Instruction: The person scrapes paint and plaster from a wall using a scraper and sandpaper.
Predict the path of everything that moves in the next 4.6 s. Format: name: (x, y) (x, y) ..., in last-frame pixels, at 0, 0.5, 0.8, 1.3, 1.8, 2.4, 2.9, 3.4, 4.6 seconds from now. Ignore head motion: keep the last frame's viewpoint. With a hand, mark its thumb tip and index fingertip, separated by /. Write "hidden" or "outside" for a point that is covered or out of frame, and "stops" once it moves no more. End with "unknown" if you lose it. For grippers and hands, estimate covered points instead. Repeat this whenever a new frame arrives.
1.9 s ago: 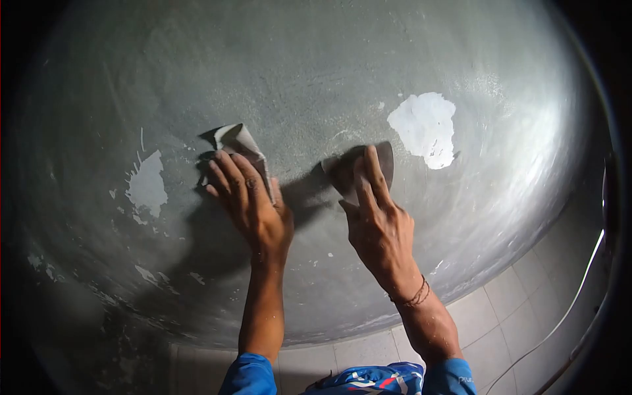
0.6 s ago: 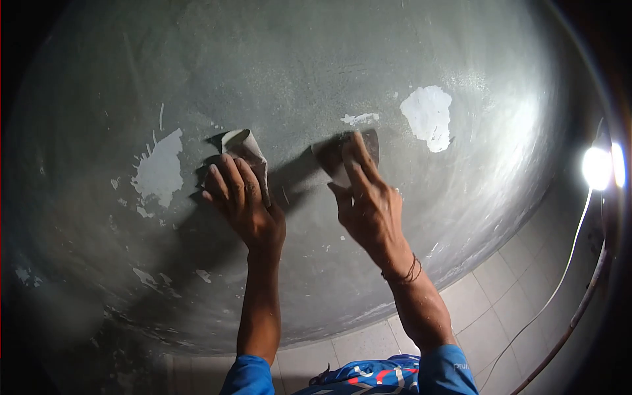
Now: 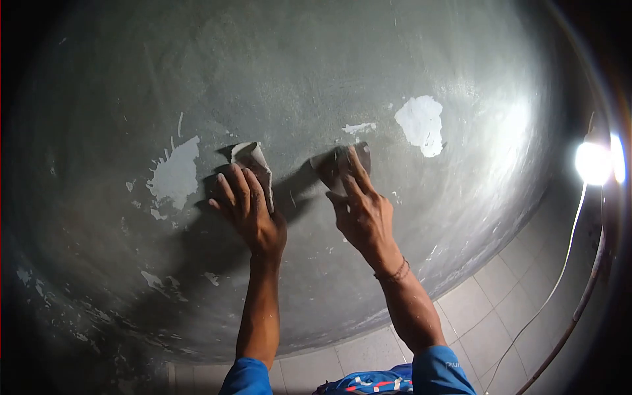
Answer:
yellow-handled metal scraper: (347, 176) (345, 170) (334, 175) (343, 175) (367, 152) (376, 174) (389, 152) (400, 145) (403, 152)
folded sandpaper sheet: (249, 170) (248, 169) (248, 170) (249, 173) (266, 164) (295, 158) (312, 149) (322, 149) (326, 146)
left hand: (266, 193)/(246, 168) (261, 198)/(245, 172) (260, 199)/(244, 172) (260, 200)/(246, 175) (273, 194)/(265, 167) (302, 186)/(295, 158) (314, 181)/(316, 150) (326, 178)/(327, 148) (328, 174)/(330, 144)
right hand: (334, 199)/(343, 172) (328, 194)/(337, 165) (321, 192)/(330, 163) (333, 192)/(342, 159) (355, 168)/(367, 140) (364, 171)/(373, 153) (380, 162)/(388, 142) (388, 161)/(397, 142) (394, 160)/(400, 143)

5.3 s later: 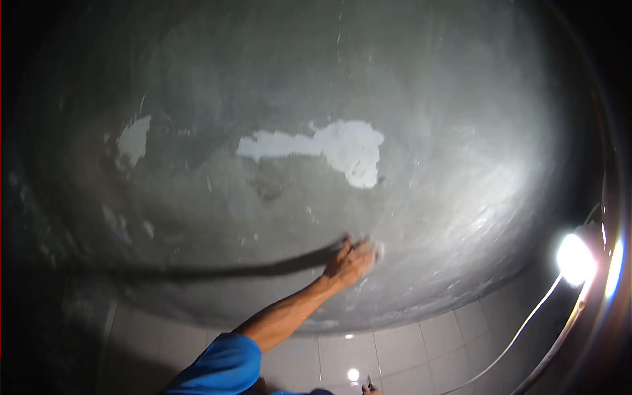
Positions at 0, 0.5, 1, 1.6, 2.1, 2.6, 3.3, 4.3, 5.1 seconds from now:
yellow-handled metal scraper: (370, 384) (365, 344) (259, 374) (200, 373) (172, 368) (168, 377) (176, 307) (109, 183) (117, 174)
folded sandpaper sheet: (371, 252) (304, 360) outside outside outside (199, 368) (212, 320) (250, 123) (161, 171)
left hand: (352, 265)/(361, 257) (293, 356)/(297, 353) (270, 393)/(281, 388) (213, 394)/(211, 389) (172, 390)/(187, 375) outside/(177, 394) (168, 313)/(174, 299) (96, 192)/(99, 180) (105, 181)/(109, 169)
right hand: (362, 386)/(370, 380) (363, 349)/(360, 343) (261, 377)/(264, 376) outside/(216, 391) outside/(227, 387) (201, 368)/(203, 354) (207, 320)/(213, 313) (232, 120)/(270, 101) (146, 169)/(162, 148)

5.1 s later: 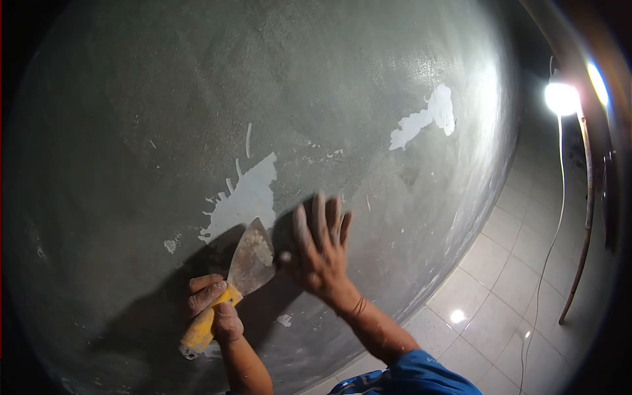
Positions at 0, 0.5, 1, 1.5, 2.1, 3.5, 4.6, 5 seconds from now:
yellow-handled metal scraper: (238, 283) (238, 286) (235, 282) (242, 268) (262, 268) (245, 282) (243, 282) (256, 275)
folded sandpaper sheet: (314, 225) (299, 184) (378, 145) (333, 181) hidden (361, 167) stops
left hand: (224, 307)/(215, 286) (221, 306)/(216, 287) (217, 308)/(209, 289) (225, 290)/(215, 274) (239, 289)/(230, 285) (235, 294)/(224, 291) (229, 297)/(220, 293) (241, 290)/(232, 286)
right hand: (277, 244)/(295, 197) (273, 223)/(278, 184) (331, 180)/(355, 130) (318, 214)/(332, 160) unknown

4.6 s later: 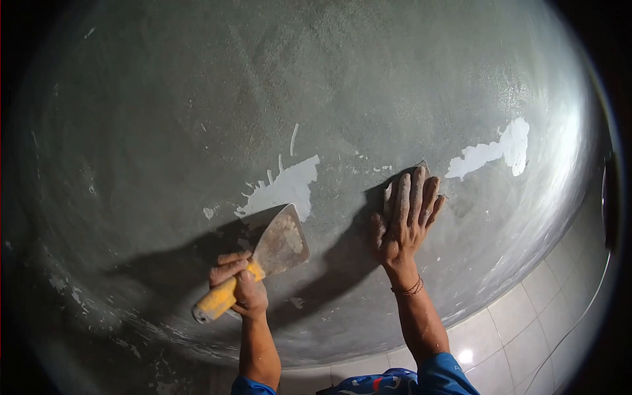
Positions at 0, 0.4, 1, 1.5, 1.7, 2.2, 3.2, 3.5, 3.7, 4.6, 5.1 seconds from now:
yellow-handled metal scraper: (261, 263) (274, 260) (283, 259) (300, 250) (269, 263) (284, 255) (287, 238) (306, 229) (270, 244) (275, 236) (278, 241)
left hand: (243, 272)/(238, 265) (256, 269)/(250, 263) (258, 270)/(251, 263) (286, 261)/(279, 252) (252, 270)/(249, 262) (264, 267)/(257, 260) (263, 248)/(257, 242) (283, 240)/(279, 232) (257, 247)/(255, 239) (256, 243)/(252, 237) (262, 246)/(255, 239)

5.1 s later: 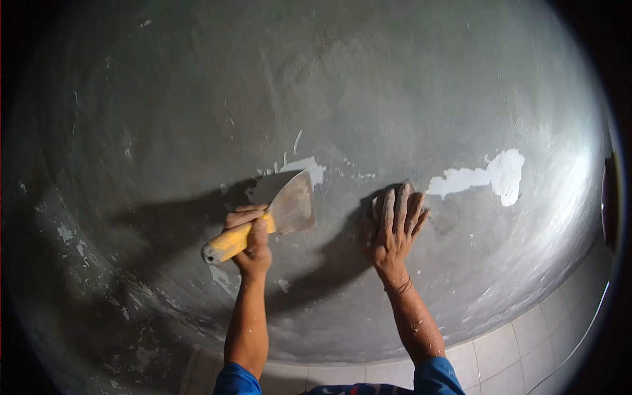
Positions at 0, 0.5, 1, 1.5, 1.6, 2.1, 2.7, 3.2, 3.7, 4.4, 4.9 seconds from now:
yellow-handled metal scraper: (273, 217) (285, 214) (284, 218) (287, 219) (297, 221) (291, 220) (295, 225) (282, 232) (303, 229) (250, 251) (244, 249)
folded sandpaper sheet: (397, 204) (396, 204) (409, 207) (409, 206) (409, 206) (409, 206) (408, 207) (408, 207) (405, 208) (346, 212) (347, 220)
left hand: (259, 218)/(256, 212) (265, 220)/(260, 214) (269, 221)/(266, 215) (273, 225)/(267, 218) (280, 226)/(274, 219) (278, 225)/(273, 219) (278, 231)/(272, 224) (270, 238)/(264, 231) (285, 237)/(278, 231) (234, 255)/(231, 249) (228, 251)/(227, 244)
right hand: (371, 216)/(390, 190) (371, 221)/(389, 193) (384, 217)/(405, 190) stops

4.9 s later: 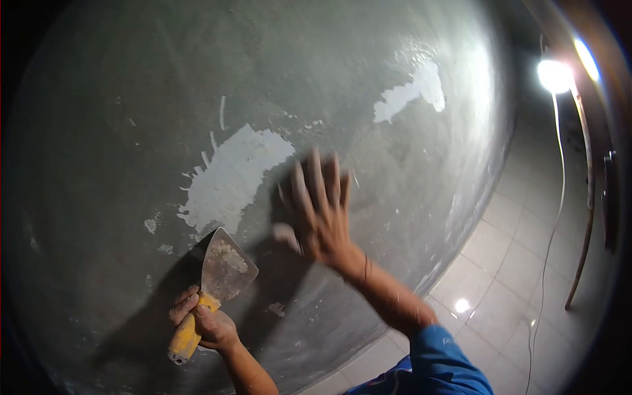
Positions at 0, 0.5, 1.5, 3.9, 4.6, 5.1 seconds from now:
yellow-handled metal scraper: (214, 292) (229, 295) (295, 266) (294, 286) (268, 300) (240, 342)
folded sandpaper sheet: (314, 185) (335, 123) (393, 158) (394, 254) (410, 221) (367, 255)
left hand: (198, 306)/(191, 297) (212, 309)/(206, 302) (284, 279)/(276, 270) (281, 297)/(276, 288) (253, 316)/(247, 304) (221, 351)/(219, 340)
right hand: (274, 219)/(296, 157) (295, 182)/(323, 129) (358, 194)/(383, 161) (378, 257)/(386, 240) (392, 224)/(406, 210) (358, 261)/(364, 247)

